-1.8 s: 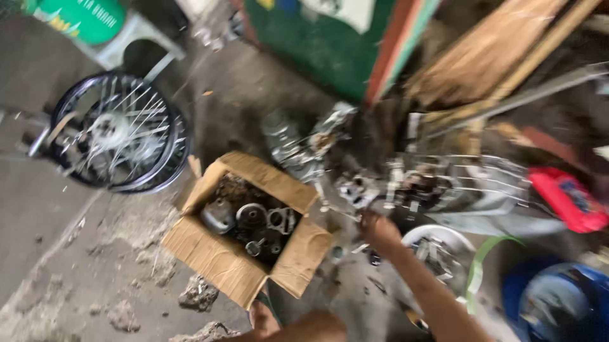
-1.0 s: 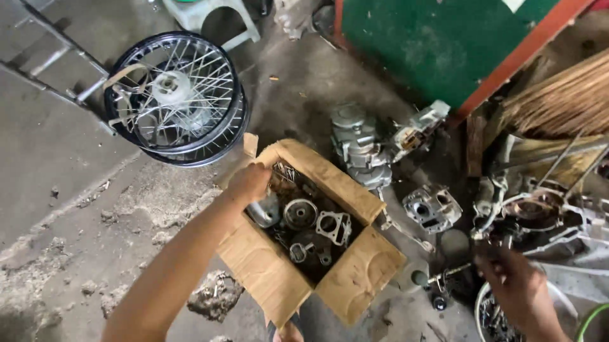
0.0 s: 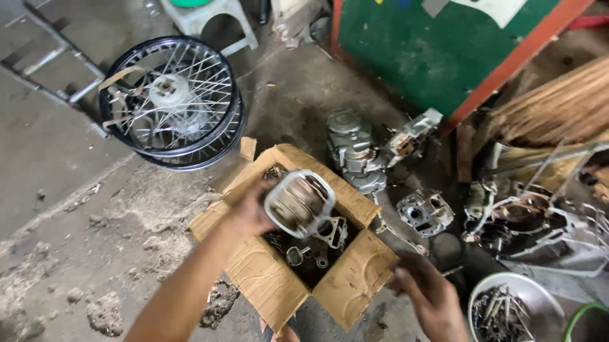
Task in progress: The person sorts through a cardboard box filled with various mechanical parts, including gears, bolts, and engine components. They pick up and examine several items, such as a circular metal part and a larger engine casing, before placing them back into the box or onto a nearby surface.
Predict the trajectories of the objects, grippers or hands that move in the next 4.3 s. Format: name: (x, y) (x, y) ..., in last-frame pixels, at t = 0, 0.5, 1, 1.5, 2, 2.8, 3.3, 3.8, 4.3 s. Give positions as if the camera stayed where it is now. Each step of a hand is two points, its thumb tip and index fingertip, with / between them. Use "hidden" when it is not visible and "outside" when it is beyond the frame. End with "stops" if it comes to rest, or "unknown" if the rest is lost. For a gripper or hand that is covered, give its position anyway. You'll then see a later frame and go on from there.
silver metal valve cover: (299, 203) (419, 296) (422, 297) (371, 282) (354, 247) (340, 228) (332, 224) (336, 219) (335, 224)
handful of small metal bolts: hidden hidden hidden hidden hidden (275, 183) (279, 173) (312, 209) (345, 244)
left hand: (273, 180)/(296, 183) (312, 286)/(308, 273) (291, 279)/(295, 269) (289, 278)/(293, 276) (272, 195)/(284, 188) (273, 189)/(275, 189) (267, 177)/(267, 176) (340, 243)/(342, 241) (258, 185)/(263, 186)
right hand: (398, 276)/(394, 260) (435, 297)/(431, 296) (441, 302)/(435, 297) (394, 289)/(389, 288) (374, 264)/(369, 265) (359, 252)/(357, 246) (354, 240)/(348, 239) (360, 239)/(348, 246) (363, 241)/(354, 243)

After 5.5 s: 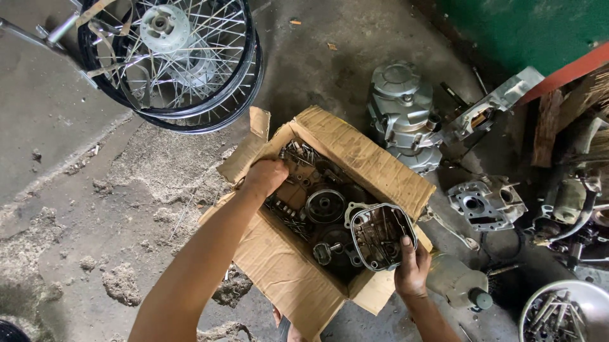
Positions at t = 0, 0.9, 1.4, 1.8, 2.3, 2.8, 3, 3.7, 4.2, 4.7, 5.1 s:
left hand: (270, 169)/(265, 177) (281, 207)/(287, 206) (263, 174)/(273, 170) (268, 179)/(289, 159) (274, 187)/(284, 179) (283, 162)/(281, 163) (290, 164)/(285, 163) (277, 174)/(275, 182) (283, 164)/(282, 164) (286, 161)/(286, 158) (293, 157)/(293, 156)

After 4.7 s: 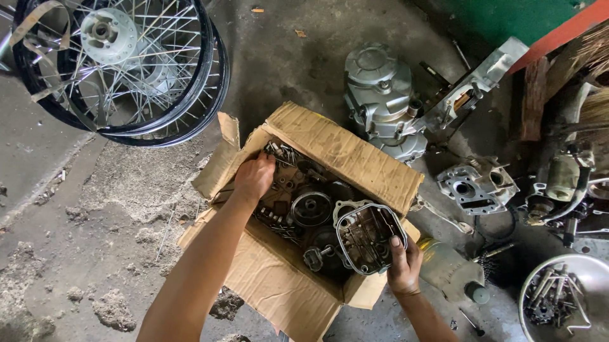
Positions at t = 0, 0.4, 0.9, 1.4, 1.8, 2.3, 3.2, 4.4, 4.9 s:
left hand: (266, 167)/(265, 163) (270, 164)/(270, 163) (367, 245)/(367, 249) (323, 206)/(329, 205) (243, 191)/(265, 168) (259, 179)/(257, 175) (240, 194)/(242, 195) (258, 190)/(259, 193) (276, 189)/(264, 200)

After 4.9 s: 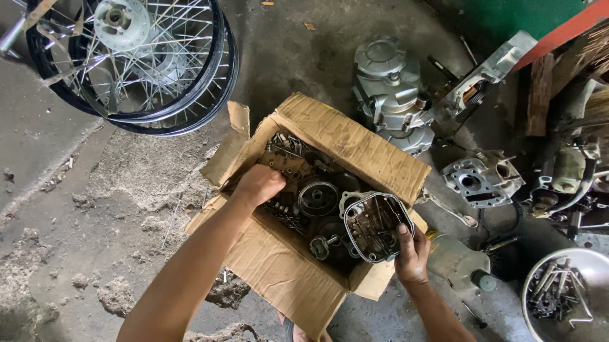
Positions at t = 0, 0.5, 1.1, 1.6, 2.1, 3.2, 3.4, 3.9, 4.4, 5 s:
silver metal valve cover: (378, 227) (377, 228) (385, 217) (378, 228) (380, 228) (380, 227) (380, 227) (379, 231) (387, 215) (379, 230)
left hand: (281, 180)/(270, 191) (280, 180)/(282, 174) (374, 240)/(374, 236) (276, 162)/(285, 164) (276, 172)/(277, 170) (255, 157)/(258, 157) (265, 171)/(266, 176) (375, 215)/(368, 216) (372, 243)/(374, 242) (278, 162)/(279, 158)

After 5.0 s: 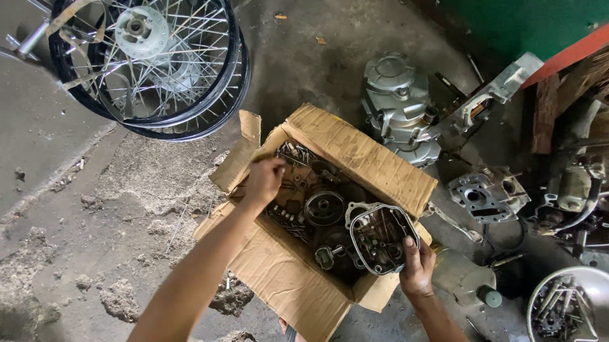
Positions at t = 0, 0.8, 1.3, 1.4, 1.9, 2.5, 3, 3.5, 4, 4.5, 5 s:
left hand: (285, 169)/(287, 165) (260, 163)/(266, 154) (277, 177)/(279, 167) (277, 176)/(281, 166) (270, 175)/(285, 157) (283, 154)/(282, 149) (282, 172)/(281, 176) (288, 161)/(292, 155) (277, 166)/(279, 165) (282, 158)/(283, 158) (279, 162)/(280, 159)

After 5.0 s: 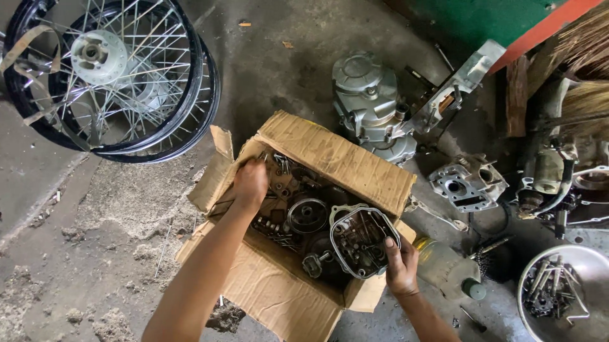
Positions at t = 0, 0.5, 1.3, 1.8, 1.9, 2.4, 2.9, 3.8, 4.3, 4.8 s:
left hand: (257, 174)/(258, 171) (254, 182)/(257, 187) (261, 168)/(261, 160) (265, 163)/(272, 159) (262, 175)/(272, 164) (267, 169)/(266, 162) (354, 228)/(355, 225) (303, 191)/(304, 187) (259, 196)/(263, 174) (260, 195)/(258, 175)

